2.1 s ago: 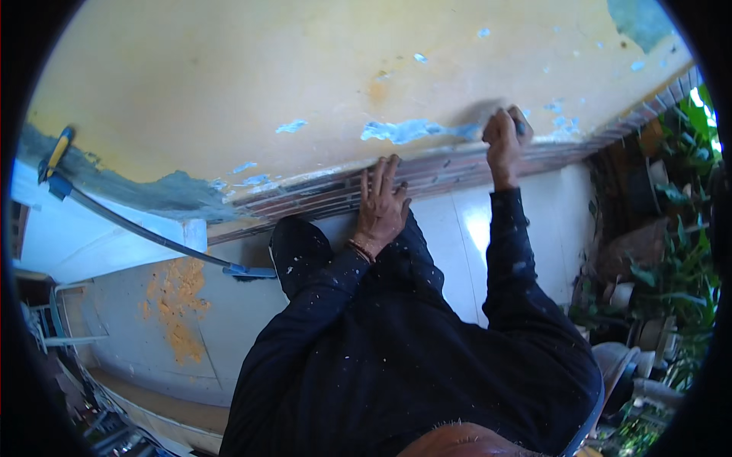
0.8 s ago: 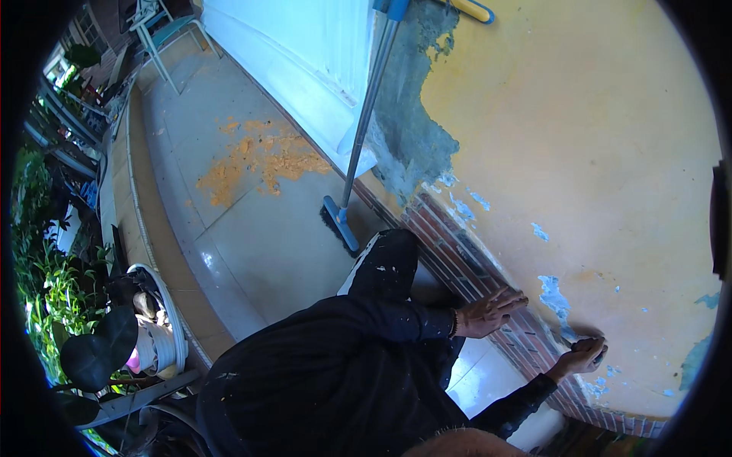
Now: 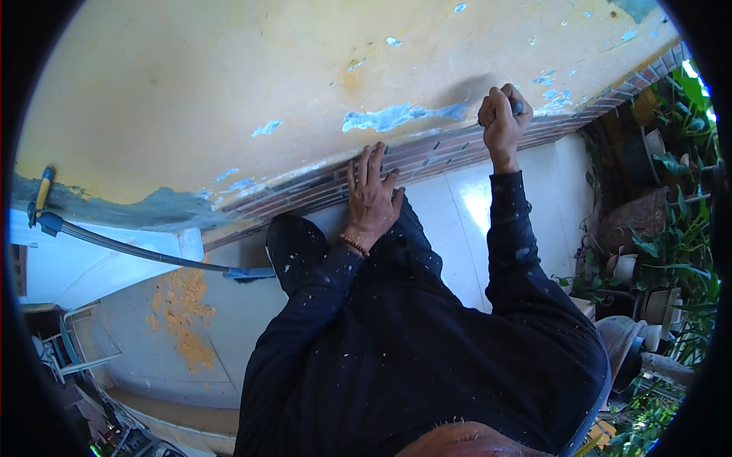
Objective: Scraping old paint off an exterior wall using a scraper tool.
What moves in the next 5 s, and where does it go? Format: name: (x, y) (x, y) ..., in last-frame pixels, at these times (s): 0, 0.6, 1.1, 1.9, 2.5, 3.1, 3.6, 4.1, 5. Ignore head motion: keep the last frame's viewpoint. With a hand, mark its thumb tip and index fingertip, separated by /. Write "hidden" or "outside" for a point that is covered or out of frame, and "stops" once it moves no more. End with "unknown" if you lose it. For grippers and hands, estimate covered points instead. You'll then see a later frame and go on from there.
metal paint scraper with black and yellow handle: (510, 107) (498, 133) (497, 112) (522, 106) (504, 105) (488, 103) (444, 102) (522, 108) (541, 110)
left hand: (401, 187)/(397, 170) (615, 332)/(611, 262) (440, 220)/(425, 195) (391, 189)/(380, 158) (379, 176)/(371, 153) (378, 172)/(370, 162) (379, 171)/(372, 164) (383, 170)/(376, 163) (420, 175)/(417, 152)
right hand: (502, 87)/(507, 110) (486, 112)/(489, 131) (489, 92)/(490, 114) (497, 85)/(498, 106) (495, 85)/(498, 107) (470, 78)/(475, 102) (427, 84)/(435, 104) (497, 83)/(499, 99) (524, 85)/(523, 103)

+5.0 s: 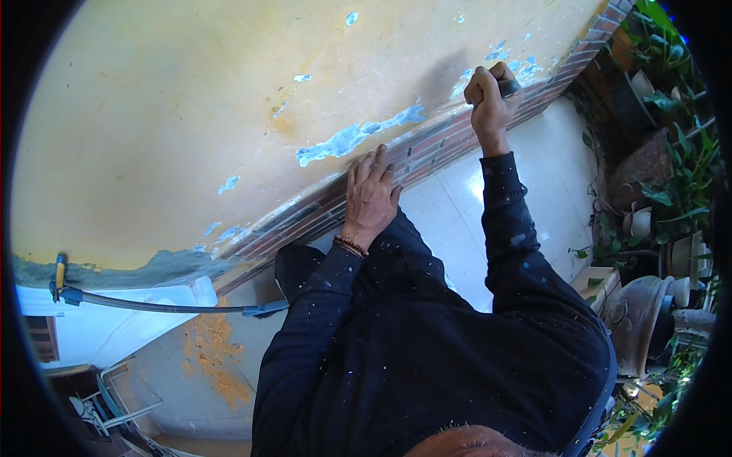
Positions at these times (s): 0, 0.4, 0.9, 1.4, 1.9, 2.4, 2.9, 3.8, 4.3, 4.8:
metal paint scraper with black and yellow handle: (499, 90) (495, 82) (491, 109) (515, 121) (503, 121) (462, 150) (485, 135) (453, 100) stops
right hand: (473, 70)/(478, 89) (481, 63)/(486, 80) (495, 87)/(496, 103) (528, 129)/(518, 116) (503, 130)/(504, 118) (465, 160)/(470, 140) (480, 153)/(483, 138) (466, 83)/(466, 81) (455, 88)/(462, 75) (456, 77)/(482, 67)

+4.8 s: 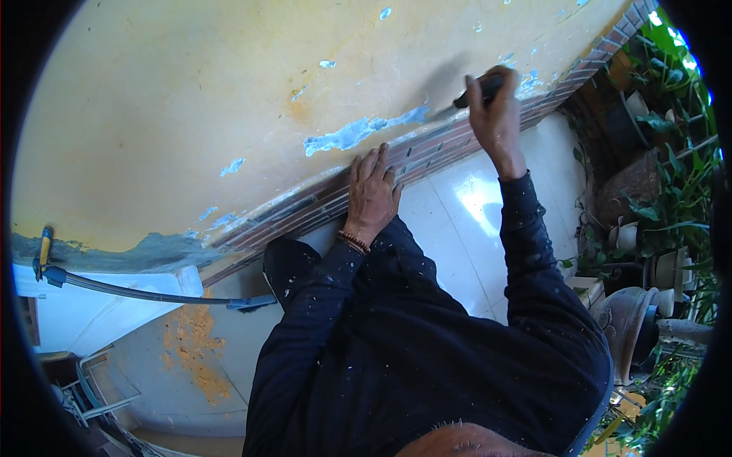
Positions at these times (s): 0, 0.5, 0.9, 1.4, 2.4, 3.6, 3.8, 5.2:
metal paint scraper with black and yellow handle: (464, 101) (462, 100) (441, 111) (444, 116) (482, 99) (488, 110) (502, 105) (564, 106)
right hand: (468, 82)/(493, 75) (462, 88)/(489, 77) (437, 102)/(459, 84) (439, 111)/(464, 93) (474, 100)/(493, 89) (481, 105)/(491, 99) (498, 95)/(499, 94) (557, 97)/(563, 99)

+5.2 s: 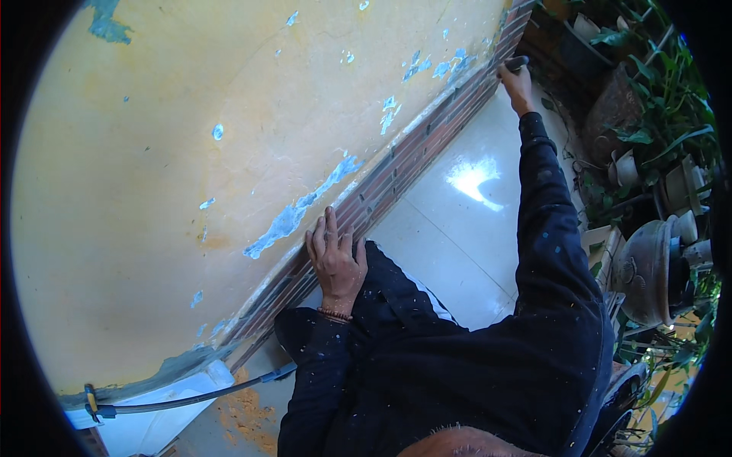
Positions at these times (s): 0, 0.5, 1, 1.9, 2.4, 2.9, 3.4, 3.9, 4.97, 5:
metal paint scraper with black and yellow handle: (506, 67) (506, 47) (504, 46) (486, 65) (466, 86) (465, 73) (471, 64) (481, 65) (453, 97) (454, 94)
right hand: (495, 62)/(501, 60) (497, 41)/(506, 41) (496, 39)/(509, 41) (479, 56)/(491, 55) (460, 77)/(465, 79) (460, 64)/(465, 63) (463, 64)/(473, 62) (463, 61)/(471, 61) (440, 98)/(449, 98) (441, 94)/(450, 95)

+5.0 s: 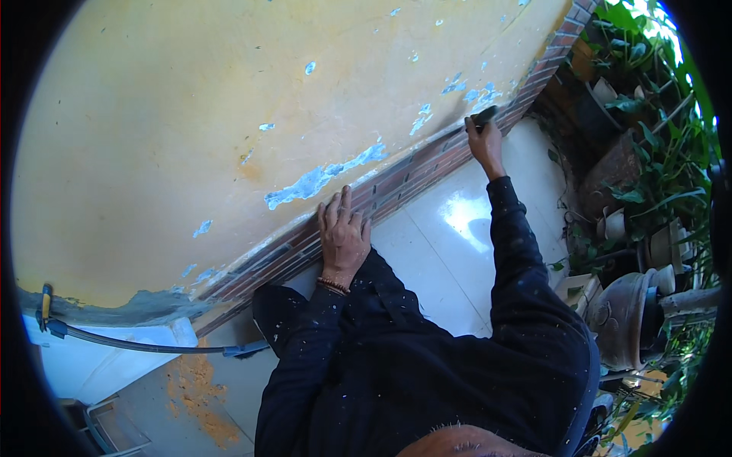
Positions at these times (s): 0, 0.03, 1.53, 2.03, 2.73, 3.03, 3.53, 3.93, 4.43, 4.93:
metal paint scraper with black and yellow handle: (475, 122) (476, 119) (507, 97) (497, 103) (475, 153) (477, 117) (469, 112) (466, 114) (469, 117) (467, 120)
left hand: (366, 223)/(357, 212) (366, 223)/(357, 212) (366, 226)/(357, 215) (364, 226)/(355, 215) (370, 222)/(363, 209) (385, 201)/(394, 176) (396, 204)/(408, 173) (392, 209)/(402, 174) (395, 205)/(405, 171) (447, 127)/(449, 138)
right hand: (463, 119)/(471, 122) (465, 117)/(472, 120) (500, 89)/(509, 88) (487, 101)/(493, 99) (472, 146)/(483, 139) (471, 123)/(473, 113) (468, 119)/(470, 109) (470, 121)/(473, 109) (469, 128)/(467, 117) (463, 132)/(465, 117)

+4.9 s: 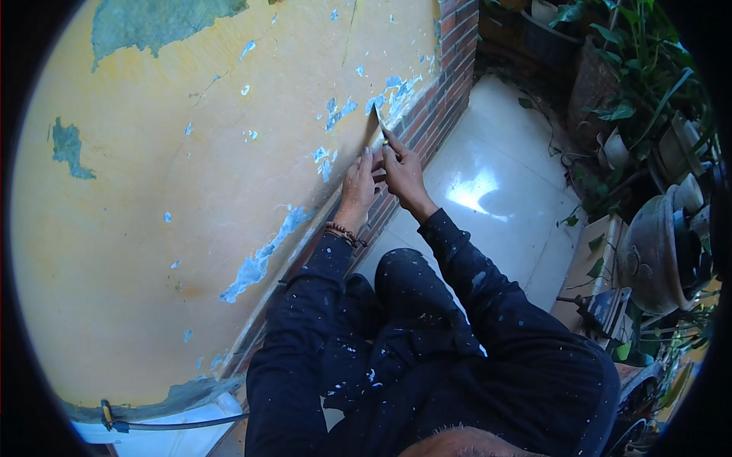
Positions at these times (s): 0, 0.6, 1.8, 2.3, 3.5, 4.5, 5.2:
metal paint scraper with black and yellow handle: (383, 133) (375, 124) (393, 114) (397, 114) (398, 113) (372, 147) (386, 120)
left hand: (362, 153)/(376, 159) (374, 132)/(393, 133) (394, 112)/(409, 121) (393, 137)/(389, 145) unknown
right hand: (382, 148)/(382, 129) (379, 144)/(379, 124) (403, 122)/(400, 114) (406, 122)/(403, 113) (405, 121)/(404, 111) (382, 153)/(382, 136) (387, 137)/(388, 123)

